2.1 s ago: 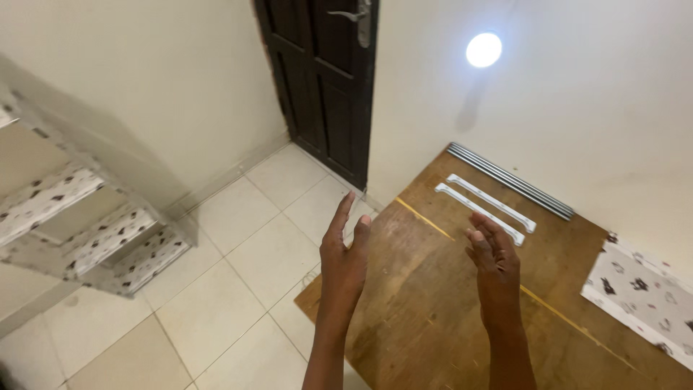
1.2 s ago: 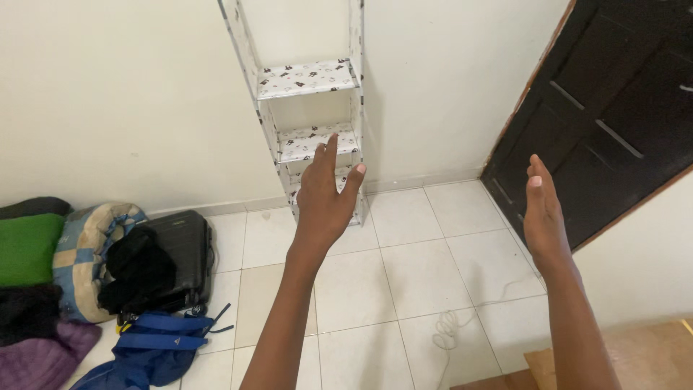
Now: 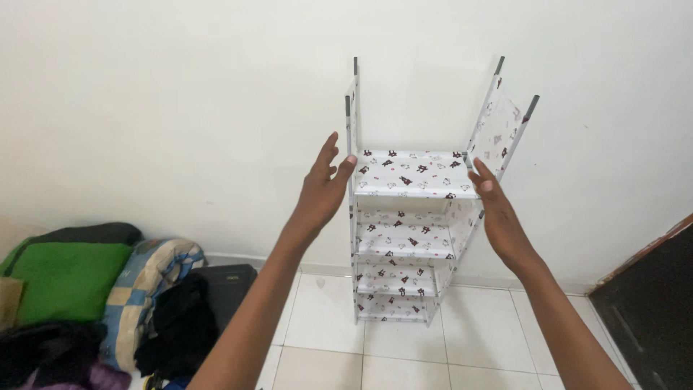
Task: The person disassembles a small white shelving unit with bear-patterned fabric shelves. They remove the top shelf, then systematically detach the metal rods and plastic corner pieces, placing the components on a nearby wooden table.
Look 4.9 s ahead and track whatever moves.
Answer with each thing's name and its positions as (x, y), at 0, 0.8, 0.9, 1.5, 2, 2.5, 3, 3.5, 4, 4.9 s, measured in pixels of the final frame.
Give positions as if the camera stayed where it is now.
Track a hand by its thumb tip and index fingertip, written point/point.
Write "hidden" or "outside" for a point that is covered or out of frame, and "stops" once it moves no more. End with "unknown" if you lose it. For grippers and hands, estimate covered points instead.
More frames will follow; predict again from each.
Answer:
white bear-patterned fabric panel: (353, 125) (353, 125) (353, 125) (365, 134) (361, 118) (363, 68) (356, 57) (351, 60) (347, 56) (376, 33)
left hand: (352, 158)/(334, 135) (362, 89)/(361, 102) (367, 91)/(363, 107) (370, 102)/(362, 114) (368, 82)/(359, 93) (378, 72)/(359, 55) (358, 62)/(359, 65) (351, 57)/(352, 64) (338, 39)/(342, 41) (374, 6)/(380, 12)
right hand: (486, 180)/(477, 159) (373, 71)/(366, 83) (367, 71)/(361, 84) (365, 68)/(367, 95) (362, 45)/(362, 70) (370, 17)/(364, 39) (370, 27)/(364, 33) (353, 88)/(355, 92) (353, 63)/(349, 68) (379, 64)/(390, 30)

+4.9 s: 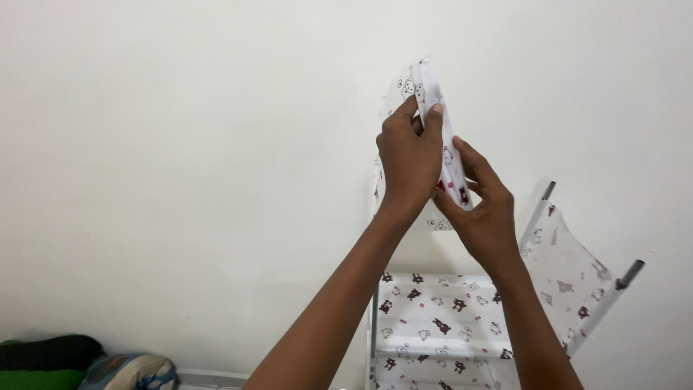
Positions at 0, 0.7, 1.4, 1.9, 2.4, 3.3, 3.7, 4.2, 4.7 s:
white bear-patterned fabric panel: (433, 146) (691, 246) outside hidden hidden hidden hidden hidden hidden
left hand: (437, 109)/(442, 115) (530, 263)/(533, 259) outside outside unknown
right hand: (435, 191)/(457, 142) outside outside unknown

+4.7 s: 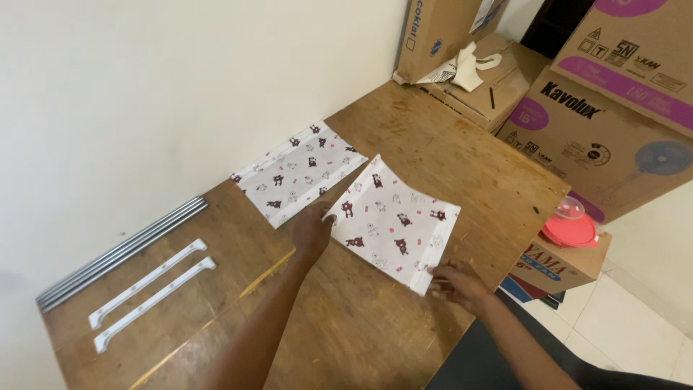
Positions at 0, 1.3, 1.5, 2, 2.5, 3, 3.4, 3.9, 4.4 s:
left hand: (333, 219)/(330, 210) (362, 229)/(354, 214) (371, 201)/(360, 188) (340, 208)/(322, 177) outside unknown
right hand: (430, 269)/(433, 270) (406, 259)/(411, 237) (426, 217)/(435, 201) (468, 185)/(481, 145) (370, 317)/(362, 265) outside unknown

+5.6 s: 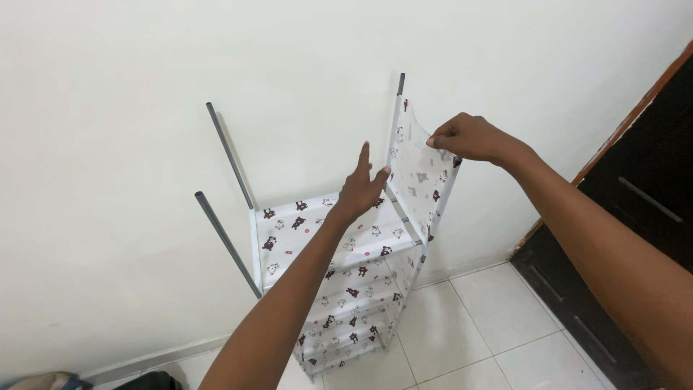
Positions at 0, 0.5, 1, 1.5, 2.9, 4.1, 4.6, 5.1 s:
white bear-patterned fabric panel: (420, 168) (420, 143) (432, 98) (437, 64) (405, 13) (652, 207) outside hidden
left hand: (390, 169)/(363, 141) (450, 158)/(418, 115) (473, 115)/(441, 85) (468, 76)/(461, 64) outside (550, 198)/(540, 149) outside outside
right hand: (430, 146)/(441, 151) (436, 104)/(440, 117) (468, 39)/(461, 57) outside/(476, 2) (444, 67)/(422, 73) outside outside unknown

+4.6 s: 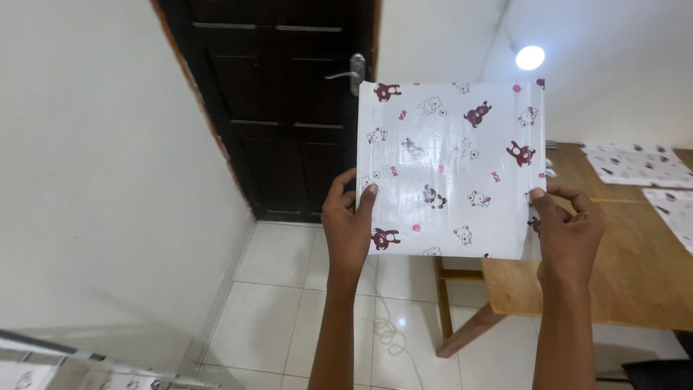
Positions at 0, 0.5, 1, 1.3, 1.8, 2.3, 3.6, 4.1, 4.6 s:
white bear-patterned fabric panel: (452, 170) (630, 238) (689, 265) outside outside outside outside outside outside
left hand: (374, 188)/(359, 171) (538, 241)/(523, 220) (600, 256)/(582, 246) (642, 237)/(627, 227) outside outside (692, 184)/(688, 172) outside outside
right hand: (533, 194)/(542, 190) outside outside outside outside outside outside outside outside

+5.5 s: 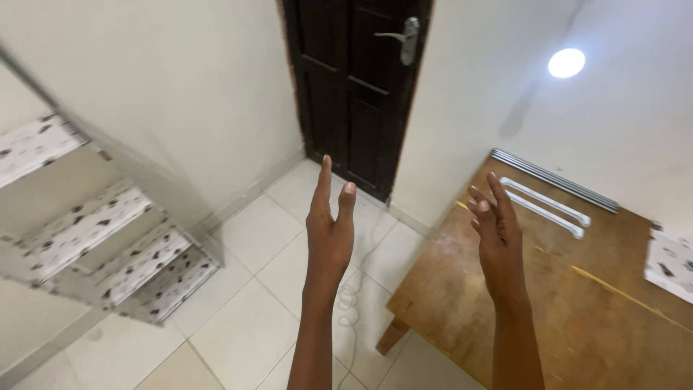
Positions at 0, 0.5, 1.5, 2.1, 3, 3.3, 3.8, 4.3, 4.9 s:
gray metal rod: (33, 85) (33, 85) (33, 85) (16, 61) (27, 72) outside (7, 37) outside (62, 114)
left hand: (352, 182)/(326, 157) (69, 260)/(50, 237) outside (41, 162)/(21, 143) (49, 167)/(31, 149) (51, 167)/(35, 148) outside outside outside
right hand: (484, 203)/(491, 177) (242, 213)/(249, 183) (4, 97)/(24, 89) outside/(1, 80) outside/(8, 93) outside outside (21, 55)/(19, 59) (113, 90)/(118, 94)

